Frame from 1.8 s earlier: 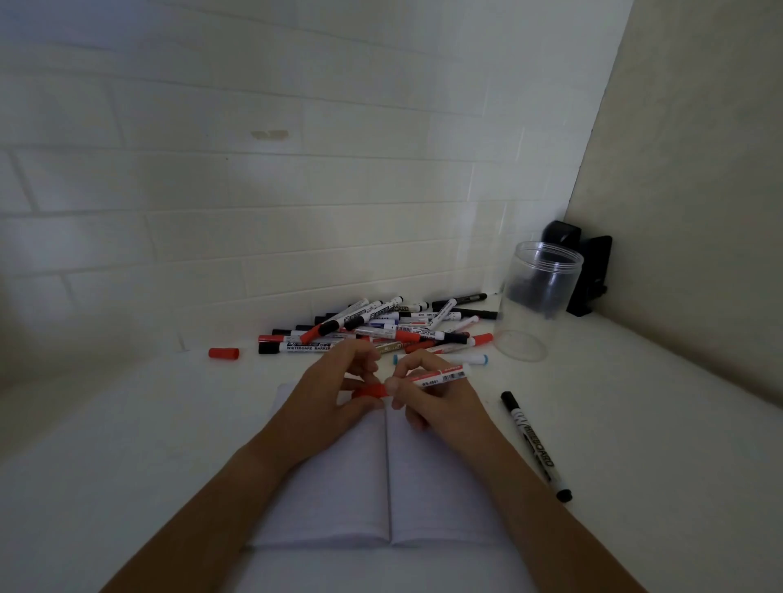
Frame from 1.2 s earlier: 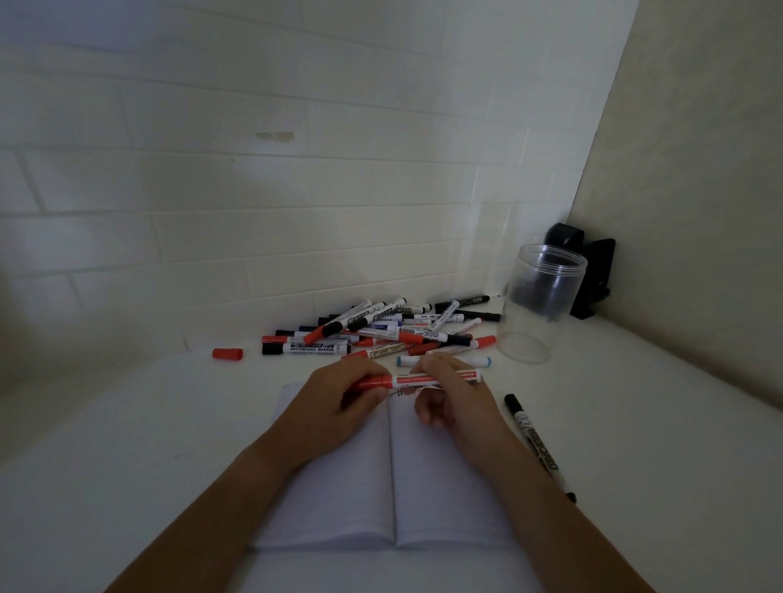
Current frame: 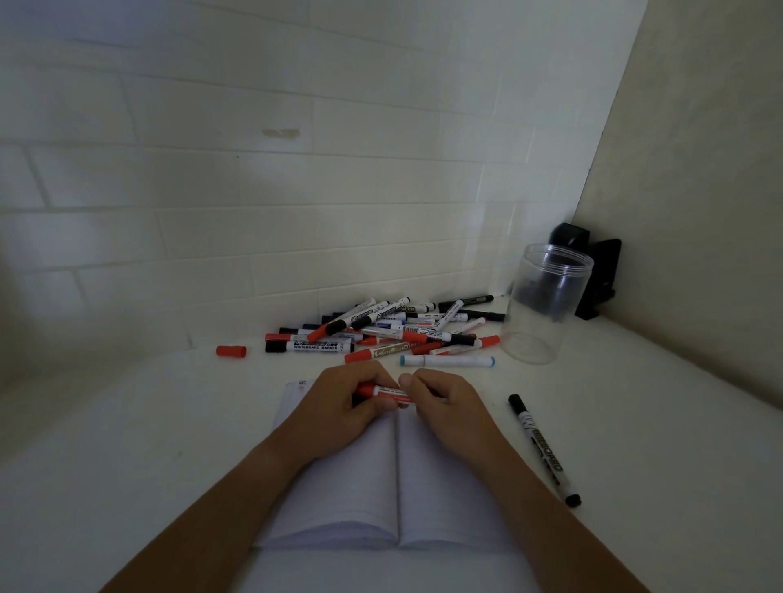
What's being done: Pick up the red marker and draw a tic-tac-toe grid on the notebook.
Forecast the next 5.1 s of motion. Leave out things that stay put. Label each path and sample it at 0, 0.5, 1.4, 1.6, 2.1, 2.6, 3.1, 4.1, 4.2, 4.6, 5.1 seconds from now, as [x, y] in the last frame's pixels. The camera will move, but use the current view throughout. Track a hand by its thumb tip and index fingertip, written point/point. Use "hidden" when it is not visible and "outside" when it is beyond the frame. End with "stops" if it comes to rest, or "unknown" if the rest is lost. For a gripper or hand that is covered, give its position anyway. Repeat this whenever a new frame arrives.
red-capped whiteboard marker: [396, 395] [414, 422] [507, 397] [517, 413] [534, 429] [551, 446] [569, 464] stops
white marker with blue ends: [448, 361] [448, 361] [448, 361] [448, 361] [448, 361] [441, 365] [418, 376] [406, 423] [406, 424] [407, 424] [402, 428]
left hand: [394, 396]/[402, 391] [388, 411]/[383, 361] [386, 402]/[395, 395] [387, 404]/[395, 406] [392, 417]/[394, 407] [391, 413]/[393, 390] [385, 395]/[382, 368] [385, 401]/[384, 417] stops
right hand: [402, 375]/[419, 407] [401, 417]/[391, 394] [495, 387]/[502, 375] [504, 407]/[503, 391] [501, 426]/[507, 402] [452, 367]/[444, 347] [421, 389]/[396, 375] [390, 414]/[410, 423] [390, 415]/[414, 427] [390, 414]/[419, 433] [388, 416]/[412, 424]

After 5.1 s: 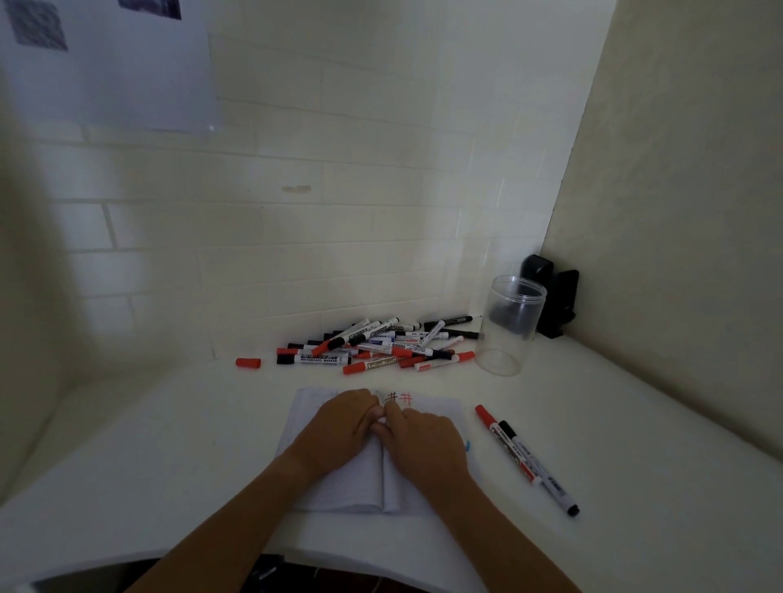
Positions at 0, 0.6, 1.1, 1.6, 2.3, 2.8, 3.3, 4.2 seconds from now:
white marker with blue ends: [389, 422] [407, 391] [421, 368] [455, 388] [456, 380] [455, 381] [458, 378] [434, 388]
left hand: [378, 403]/[373, 418] [386, 420]/[372, 409] [399, 424]/[386, 393] [399, 426]/[390, 394] [399, 425]/[390, 393] [399, 425]/[390, 393] [377, 415]/[376, 400] [377, 406]/[380, 397]
right hand: [378, 414]/[398, 422] [428, 412]/[418, 380] [435, 380]/[434, 360] [430, 383]/[432, 387] [436, 388]/[433, 402] [432, 387]/[430, 399] [435, 395]/[435, 408] [418, 386]/[408, 397]

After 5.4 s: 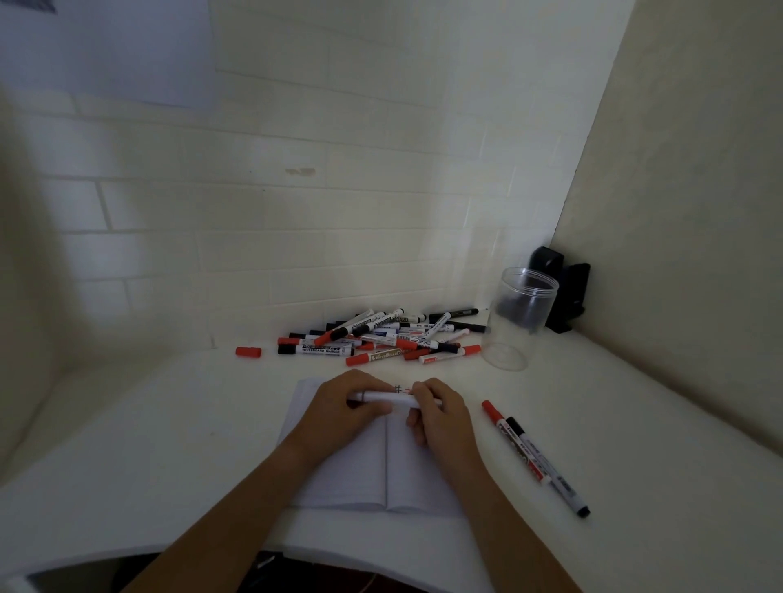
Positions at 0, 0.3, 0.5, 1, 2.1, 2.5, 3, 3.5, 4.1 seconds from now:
white marker with blue ends: [396, 399] [394, 398] [393, 399] [393, 404] [611, 533] outside outside hidden hidden
left hand: [387, 403]/[390, 384] [378, 398]/[385, 390] [375, 399]/[379, 394] [387, 402]/[389, 396] [586, 552]/[591, 559] outside outside outside [533, 454]/[553, 463]
right hand: [418, 385]/[412, 404] [412, 388]/[411, 408] [409, 388]/[407, 407] [390, 406]/[392, 402] [611, 544]/[627, 549] outside outside outside [600, 472]/[602, 474]

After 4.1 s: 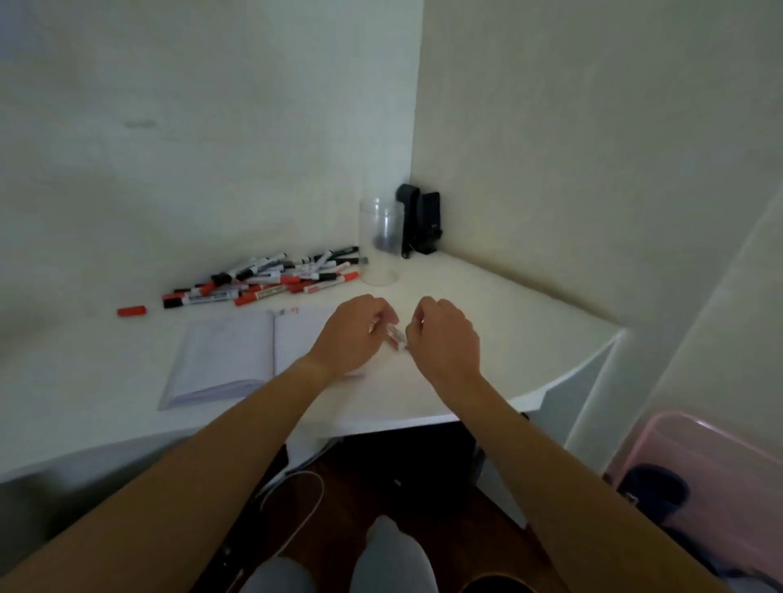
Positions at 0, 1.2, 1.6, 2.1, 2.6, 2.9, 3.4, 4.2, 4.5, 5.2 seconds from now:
red-capped whiteboard marker: [261, 293] [262, 289] [276, 305] [282, 318] [280, 320] [283, 321] [285, 318] [303, 296] [328, 280] [327, 294]
left hand: [379, 321]/[393, 324] [226, 306]/[229, 291] [266, 296]/[271, 313] [269, 307]/[270, 326] [268, 308]/[270, 326] [268, 311]/[272, 325] [266, 310]/[272, 324] [295, 335]/[270, 314] stops
right hand: [419, 317]/[423, 320] [308, 312]/[304, 307] [284, 311]/[279, 304] [279, 317]/[284, 317] [279, 319]/[289, 320] [278, 321]/[296, 324] [275, 311]/[302, 324] [324, 295]/[310, 277] [312, 280]/[316, 287] [319, 296]/[317, 310]

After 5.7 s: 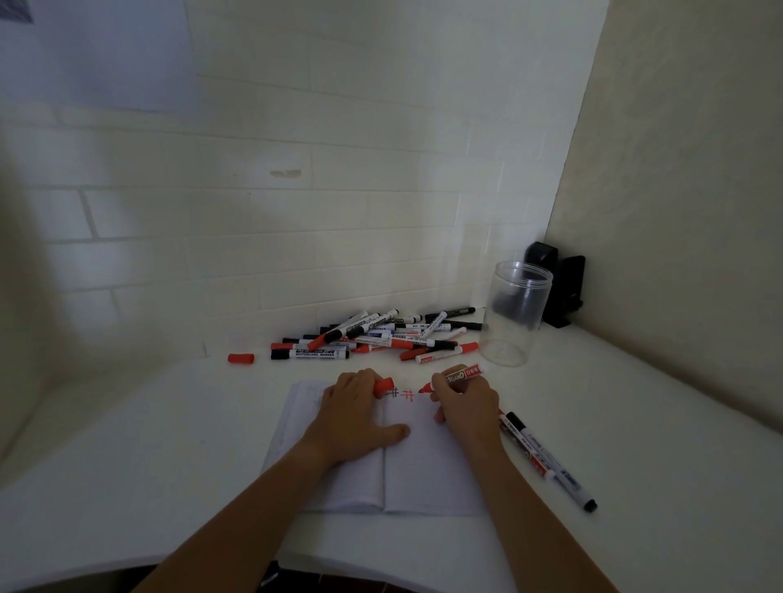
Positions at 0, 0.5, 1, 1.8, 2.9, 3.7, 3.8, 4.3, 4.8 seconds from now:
red-capped whiteboard marker: [451, 379] [452, 378] [454, 378] [453, 379] [451, 382] [460, 375] [450, 377] [419, 392] [414, 390]
left hand: [408, 428]/[380, 396] [387, 395]/[386, 399] [390, 412]/[392, 390] [395, 417]/[390, 401] [396, 419]/[392, 403] [384, 403]/[391, 396] [381, 399]/[387, 393] stops
right hand: [442, 379]/[436, 399] [443, 378]/[437, 395] [444, 377]/[437, 388] [441, 379]/[437, 393] [440, 381]/[438, 395] [446, 374]/[442, 393] [432, 377]/[428, 388] [403, 392]/[400, 390] [429, 373]/[430, 388]

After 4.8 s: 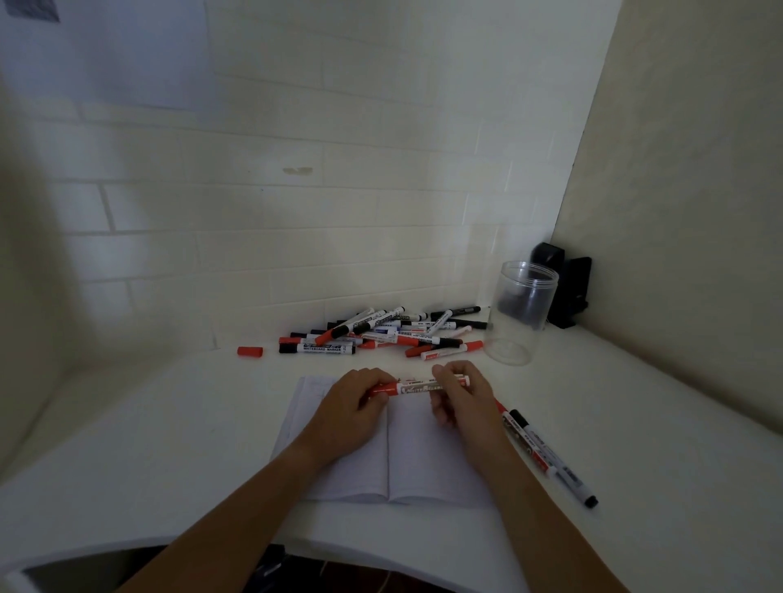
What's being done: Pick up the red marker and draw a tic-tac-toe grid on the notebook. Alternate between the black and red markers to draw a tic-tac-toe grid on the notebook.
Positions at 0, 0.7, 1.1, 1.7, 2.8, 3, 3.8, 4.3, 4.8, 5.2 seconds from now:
red-capped whiteboard marker: [420, 385] [393, 400] [392, 402] [399, 414] [400, 399] [409, 409] [442, 390] [540, 420] stops
left hand: [385, 392]/[396, 384] [389, 399]/[388, 395] [389, 399]/[389, 401] [378, 409]/[389, 365] [379, 397]/[387, 378] [380, 399]/[398, 380] [368, 401]/[396, 398] [350, 393]/[372, 386] [279, 374]/[276, 353] [279, 384]/[279, 355]
right hand: [435, 369]/[435, 383] [401, 396]/[398, 409] [404, 390]/[406, 423] [394, 409]/[398, 410] [406, 395]/[403, 398] [384, 401]/[417, 423] [437, 396]/[451, 401] [422, 404]/[424, 406] [384, 358]/[374, 347] [385, 357]/[375, 344]

